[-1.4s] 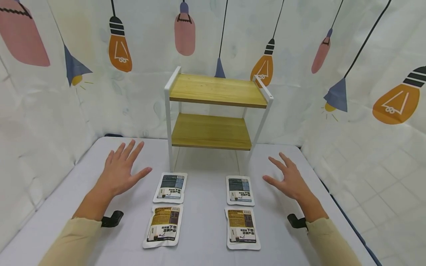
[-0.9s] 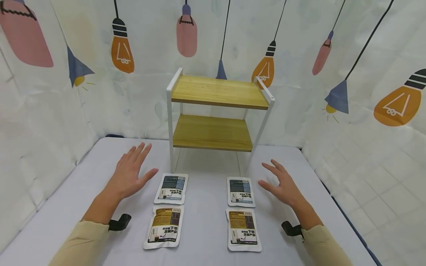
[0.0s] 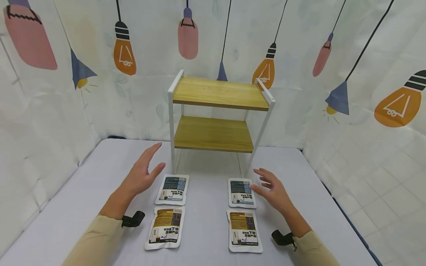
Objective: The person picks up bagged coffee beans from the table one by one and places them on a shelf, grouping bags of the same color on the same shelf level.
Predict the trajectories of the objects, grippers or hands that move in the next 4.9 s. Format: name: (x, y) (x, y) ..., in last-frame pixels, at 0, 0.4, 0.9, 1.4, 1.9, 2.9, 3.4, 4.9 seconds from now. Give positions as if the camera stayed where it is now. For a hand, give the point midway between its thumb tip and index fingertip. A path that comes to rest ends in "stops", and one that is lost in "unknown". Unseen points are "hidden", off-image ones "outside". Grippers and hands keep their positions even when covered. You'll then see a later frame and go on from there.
left hand: (156, 156) (158, 148) (161, 137) (163, 131) stops
right hand: (247, 180) (243, 181) (241, 184) (239, 188) (238, 190) (236, 192) (236, 192) (236, 189)

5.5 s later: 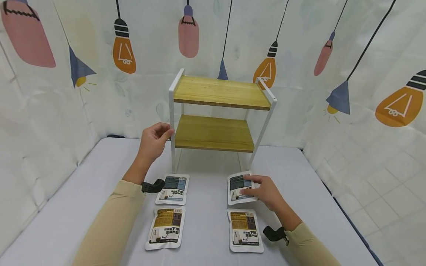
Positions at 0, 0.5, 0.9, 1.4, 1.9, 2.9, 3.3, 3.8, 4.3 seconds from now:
white coffee bag with blue label: (242, 188) (241, 184) (240, 181) (239, 176) (241, 168) (244, 153) (245, 146) (247, 137) (246, 129)
right hand: (236, 187) (236, 183) (236, 179) (235, 173) (237, 166) (243, 150) (244, 143) (246, 134) (246, 125)

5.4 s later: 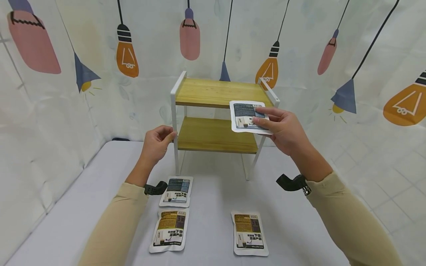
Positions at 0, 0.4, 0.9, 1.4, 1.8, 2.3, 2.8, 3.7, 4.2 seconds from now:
white coffee bag with blue label: (250, 117) (250, 113) (249, 111) (249, 109) (249, 107) (249, 104) (249, 102) (247, 98) (246, 96)
right hand: (249, 112) (249, 109) (250, 110) (249, 111) (249, 107) (249, 105) (249, 104) stops

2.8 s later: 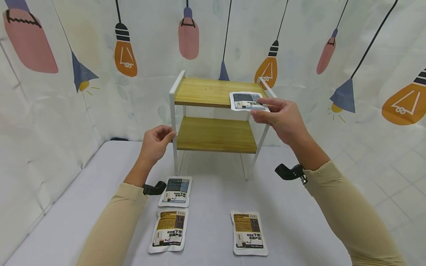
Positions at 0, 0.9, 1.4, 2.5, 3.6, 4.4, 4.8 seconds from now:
right hand: (249, 103) (248, 101) (248, 100) (247, 99) (240, 121) (221, 150) (212, 163)

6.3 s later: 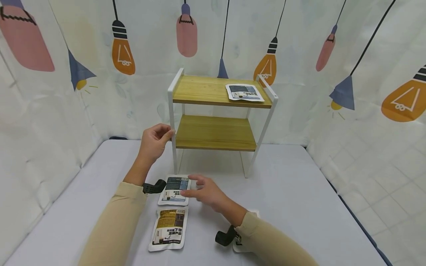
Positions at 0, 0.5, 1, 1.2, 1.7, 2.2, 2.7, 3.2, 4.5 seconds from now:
right hand: (177, 187) (174, 187) (170, 187) (169, 188) (167, 190) stops

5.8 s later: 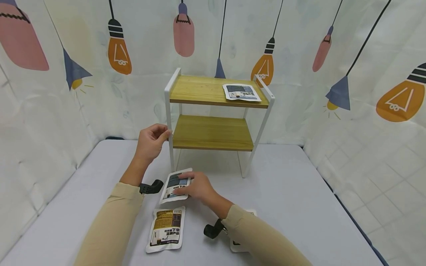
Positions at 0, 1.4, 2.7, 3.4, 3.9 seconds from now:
white coffee bag with blue label: (176, 185) (187, 180) (195, 164) (197, 157) (198, 147)
right hand: (167, 187) (180, 181) (192, 165) (195, 157) (196, 148)

